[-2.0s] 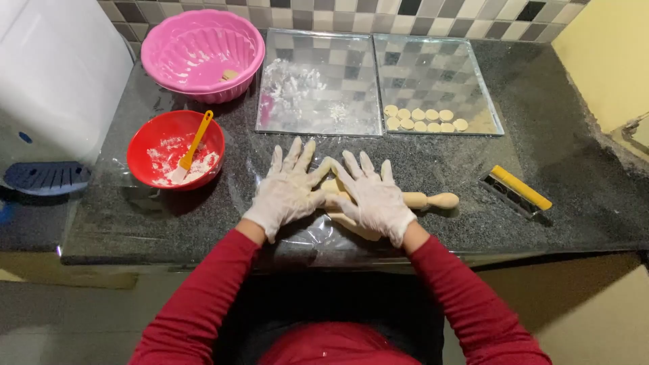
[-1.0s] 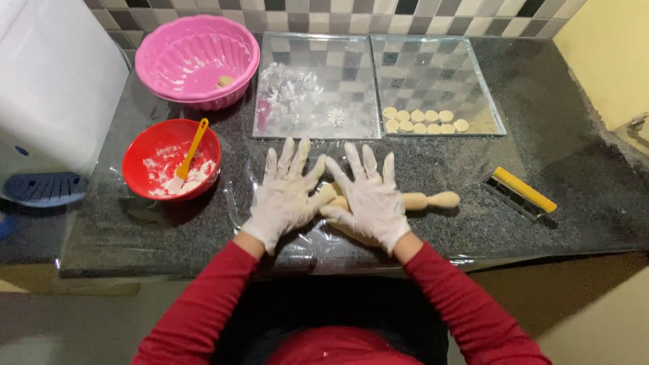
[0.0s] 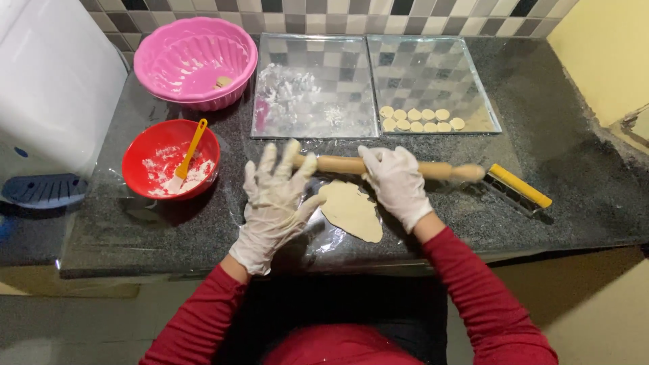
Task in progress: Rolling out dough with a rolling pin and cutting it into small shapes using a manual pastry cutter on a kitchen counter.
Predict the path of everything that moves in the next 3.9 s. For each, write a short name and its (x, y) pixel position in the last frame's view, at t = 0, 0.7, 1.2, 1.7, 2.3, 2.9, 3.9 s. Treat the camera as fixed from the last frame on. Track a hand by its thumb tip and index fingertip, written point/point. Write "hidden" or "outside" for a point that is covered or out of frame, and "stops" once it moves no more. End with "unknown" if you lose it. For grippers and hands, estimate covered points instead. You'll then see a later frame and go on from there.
wooden rolling pin: (387, 167) (383, 160) (382, 160) (382, 160) (382, 160) (382, 160) (366, 186)
flat dough sheet: (350, 210) (353, 213) (356, 212) (342, 176) (337, 177) (332, 194) (328, 200)
left hand: (326, 195)/(313, 154) (341, 193)/(332, 189) (346, 184)/(343, 186) (330, 182)/(329, 172) (328, 167)/(326, 168) (326, 186)/(330, 180) (331, 182)/(327, 141)
right hand: (367, 177)/(362, 152) (359, 170)/(358, 147) (349, 183)/(346, 169) (336, 168)/(342, 167) (336, 172)/(341, 171) (342, 192)/(340, 183) (346, 196)/(353, 180)

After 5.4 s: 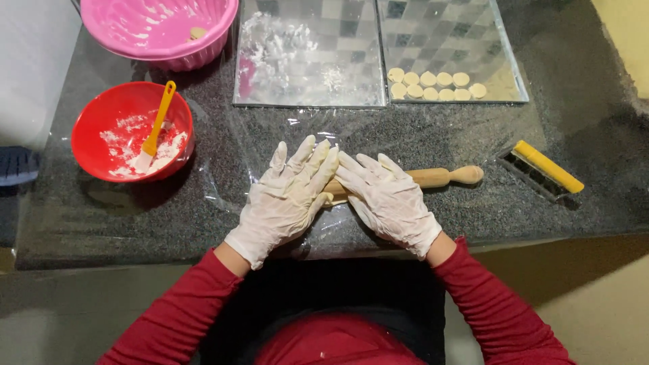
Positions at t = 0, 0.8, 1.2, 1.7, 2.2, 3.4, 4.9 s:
wooden rolling pin: (373, 184) (372, 198) (374, 203) (449, 160) (451, 166) stops
flat dough sheet: (335, 198) (330, 177) (333, 183) (333, 183) (333, 183) (333, 183) (325, 183)
yellow-handled pastry cutter: (542, 171) (542, 171) (542, 171) (542, 171) (528, 160) (394, 173) (383, 178)
left hand: (330, 199)/(337, 159) (315, 225)/(339, 195) (334, 226)/(337, 176) (298, 181)/(290, 139) (289, 172)/(284, 146) (313, 149)/(318, 134) (313, 145)/(318, 135)
right hand: (351, 198)/(332, 168) (356, 225)/(338, 197) (358, 210)/(337, 191) (424, 165)/(424, 138) (508, 148)/(522, 134) (365, 165)/(357, 151) (373, 182)/(358, 163)

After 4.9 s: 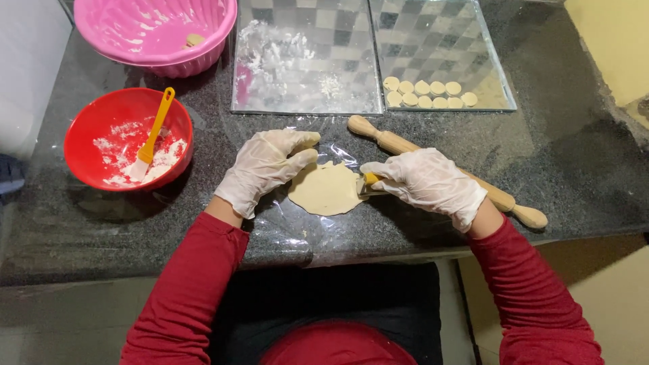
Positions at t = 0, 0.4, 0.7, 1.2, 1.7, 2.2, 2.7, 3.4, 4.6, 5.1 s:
yellow-handled pastry cutter: (383, 184) (374, 182) (365, 185) (370, 183) (408, 156) (374, 158) (363, 195) stops
small dough disc: hidden hidden hidden hidden hidden (353, 151) (365, 135) (365, 146) (374, 132) (382, 125)
left hand: (314, 151)/(318, 141) (317, 154)/(322, 143) (346, 174)/(350, 156) (353, 203)/(349, 174) (347, 203)/(354, 180) (339, 171)/(340, 160) (347, 156)/(348, 145) (342, 154)/(343, 151) (354, 145)/(351, 144) (346, 144)/(341, 151)
right hand: (374, 188)/(358, 169) (377, 189)/(373, 179) (371, 182)/(371, 177) (370, 193)/(367, 180) (379, 146)/(379, 152) (353, 131)/(345, 129) (338, 153)/(339, 132) (327, 177)/(336, 126) (350, 125)/(351, 122) (354, 120)/(356, 117)

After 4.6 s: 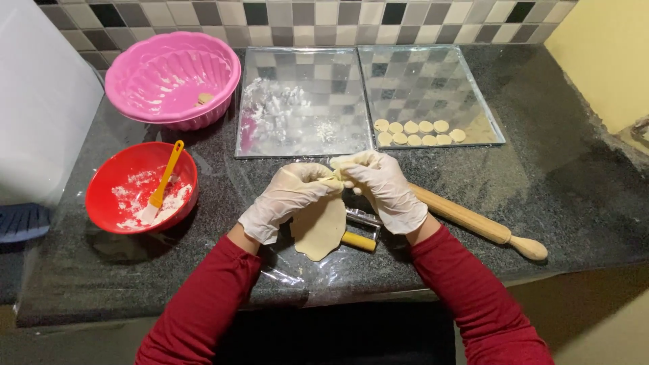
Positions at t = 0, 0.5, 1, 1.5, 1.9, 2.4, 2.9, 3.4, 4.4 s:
yellow-handled pastry cutter: (355, 231) (355, 231) (355, 231) (355, 231) (352, 227) (391, 215) (354, 201) (347, 199) (343, 201)
small dough disc: (343, 176) (348, 171) (406, 99) (383, 113) stops
left hand: (345, 185)/(343, 183) (339, 184)/(336, 190) (337, 197)/(335, 188) (316, 215)/(316, 208) (310, 221)/(318, 212) (325, 204)/(329, 195) (334, 177)/(338, 162) (323, 170)/(331, 159) (312, 146)/(314, 141)
right hand: (340, 166)/(342, 163) (344, 162)/(346, 158) (399, 108)/(394, 104) (370, 115)/(375, 100) (361, 246)/(350, 218) (402, 214)/(399, 202) (357, 207)/(353, 187) (356, 202)/(349, 183) (339, 204)/(345, 190)

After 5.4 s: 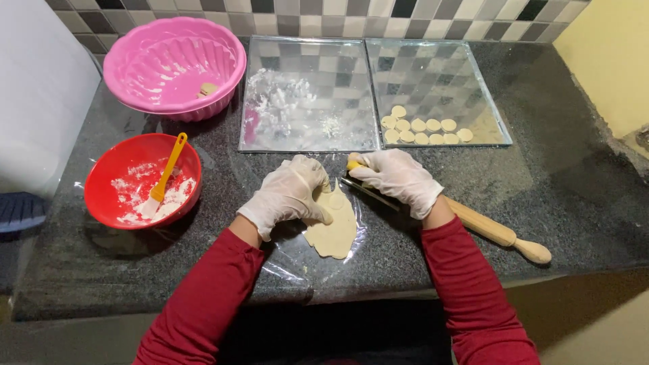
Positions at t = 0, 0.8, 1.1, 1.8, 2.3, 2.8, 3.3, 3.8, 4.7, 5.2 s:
flat dough sheet: (332, 221) (331, 196) (332, 200) (328, 197) (331, 197) (328, 189) (333, 195) (328, 193) stops
yellow-handled pastry cutter: (376, 186) (373, 172) stops
left hand: (331, 224)/(327, 193) (333, 189)/(329, 165) (336, 195)/(332, 167) (337, 191)/(338, 162) (332, 188)/(333, 176) (334, 182)/(331, 171) (332, 184)/(332, 176) (333, 181)/(330, 176) (331, 173)/(339, 171) (324, 171)/(330, 168)
right hand: (353, 169)/(350, 171) (327, 186)/(329, 175) (327, 188)/(324, 183) (330, 184)/(325, 177) (334, 183)/(343, 184) (323, 187)/(337, 186) (343, 180)/(341, 178) (336, 180)/(341, 180) (334, 174)/(334, 174) (338, 175)/(339, 170)

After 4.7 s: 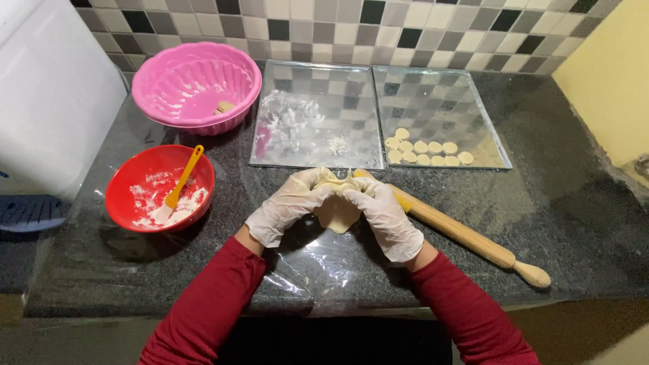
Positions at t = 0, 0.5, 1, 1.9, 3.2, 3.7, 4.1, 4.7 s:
flat dough sheet: (337, 204) (335, 204) (336, 205) (339, 209) (332, 212) (329, 215) (331, 217) (333, 222)
left hand: (336, 188)/(343, 187) (329, 186)/(335, 184) (345, 186)/(345, 182) (339, 194)/(336, 196) (347, 211)/(340, 209) (330, 225)/(321, 229) (328, 216)/(321, 218) (322, 215)/(325, 209)
right hand: (338, 190)/(338, 189) (342, 190)/(343, 186) (342, 190)/(342, 181) (345, 190)/(341, 183) (335, 206)/(334, 202) (323, 216)/(329, 219) (327, 216)/(329, 215) (329, 219)/(326, 210)

